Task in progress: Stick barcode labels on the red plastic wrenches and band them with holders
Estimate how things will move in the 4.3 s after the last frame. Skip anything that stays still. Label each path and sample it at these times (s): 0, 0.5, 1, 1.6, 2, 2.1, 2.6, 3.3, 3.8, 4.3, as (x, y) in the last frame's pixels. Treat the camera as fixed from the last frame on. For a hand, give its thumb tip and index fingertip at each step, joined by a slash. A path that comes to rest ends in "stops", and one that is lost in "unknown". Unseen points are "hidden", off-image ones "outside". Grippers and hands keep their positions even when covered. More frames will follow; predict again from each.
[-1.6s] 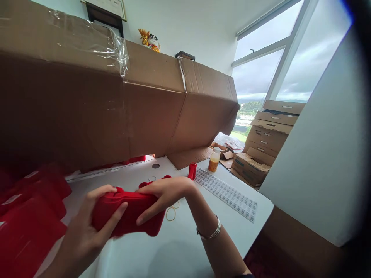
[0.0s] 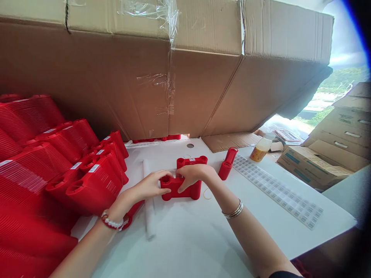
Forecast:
thick stack of red plastic wrenches: (180, 188) (179, 190) (178, 196) (178, 197) (177, 197) (176, 196) (177, 196) (178, 196) (177, 197) (177, 201)
small stack of red plastic wrenches: hidden hidden (183, 179) (174, 179) (183, 179) (181, 180) (180, 178) (181, 177) (178, 177) (185, 181)
left hand: (172, 190)/(174, 182) (167, 193)/(174, 175) (166, 197)/(169, 171) (166, 199)/(169, 189) (166, 201)/(171, 175) (166, 203)/(169, 172) (164, 200)/(164, 194) (165, 200)/(166, 194) (167, 202)/(168, 194) (164, 202)/(170, 181)
right hand: (179, 195)/(181, 183) (181, 187)/(181, 182) (183, 182)/(184, 178) (175, 198)/(177, 192) (183, 183)/(186, 180) (184, 177)/(186, 173) (179, 180)/(180, 175) (178, 175)/(179, 171) (173, 197)/(176, 193) (183, 189)/(185, 185)

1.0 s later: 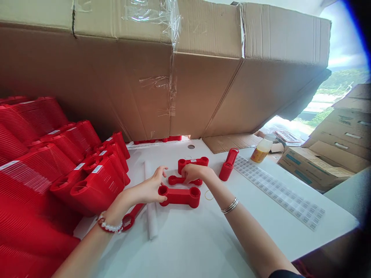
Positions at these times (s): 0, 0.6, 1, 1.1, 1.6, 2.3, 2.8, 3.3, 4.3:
small stack of red plastic wrenches: (184, 180) (176, 180) (185, 180) (183, 181) (182, 179) (182, 178) (180, 178) (187, 182) (182, 179)
left hand: (168, 197)/(171, 172) (167, 199)/(171, 190) (168, 202)/(173, 176) (168, 203)/(171, 173) (166, 200)/(166, 195) (167, 201)/(167, 194) (169, 203)/(170, 194) (166, 203)/(171, 182) (169, 201)/(167, 196)
right hand: (184, 183)/(185, 179) (177, 198)/(179, 193) (185, 184)/(188, 180) (186, 178)/(188, 174) (180, 181)/(181, 176) (179, 176)/(181, 172) (174, 198)/(178, 194) (184, 190)/(186, 186) (177, 189)/(183, 189)

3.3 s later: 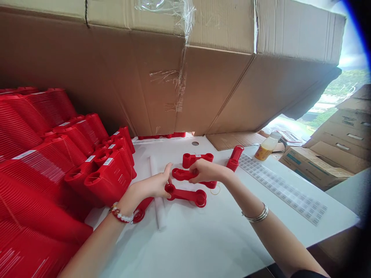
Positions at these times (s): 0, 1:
left hand: (173, 196)/(178, 176) (176, 194)/(174, 190)

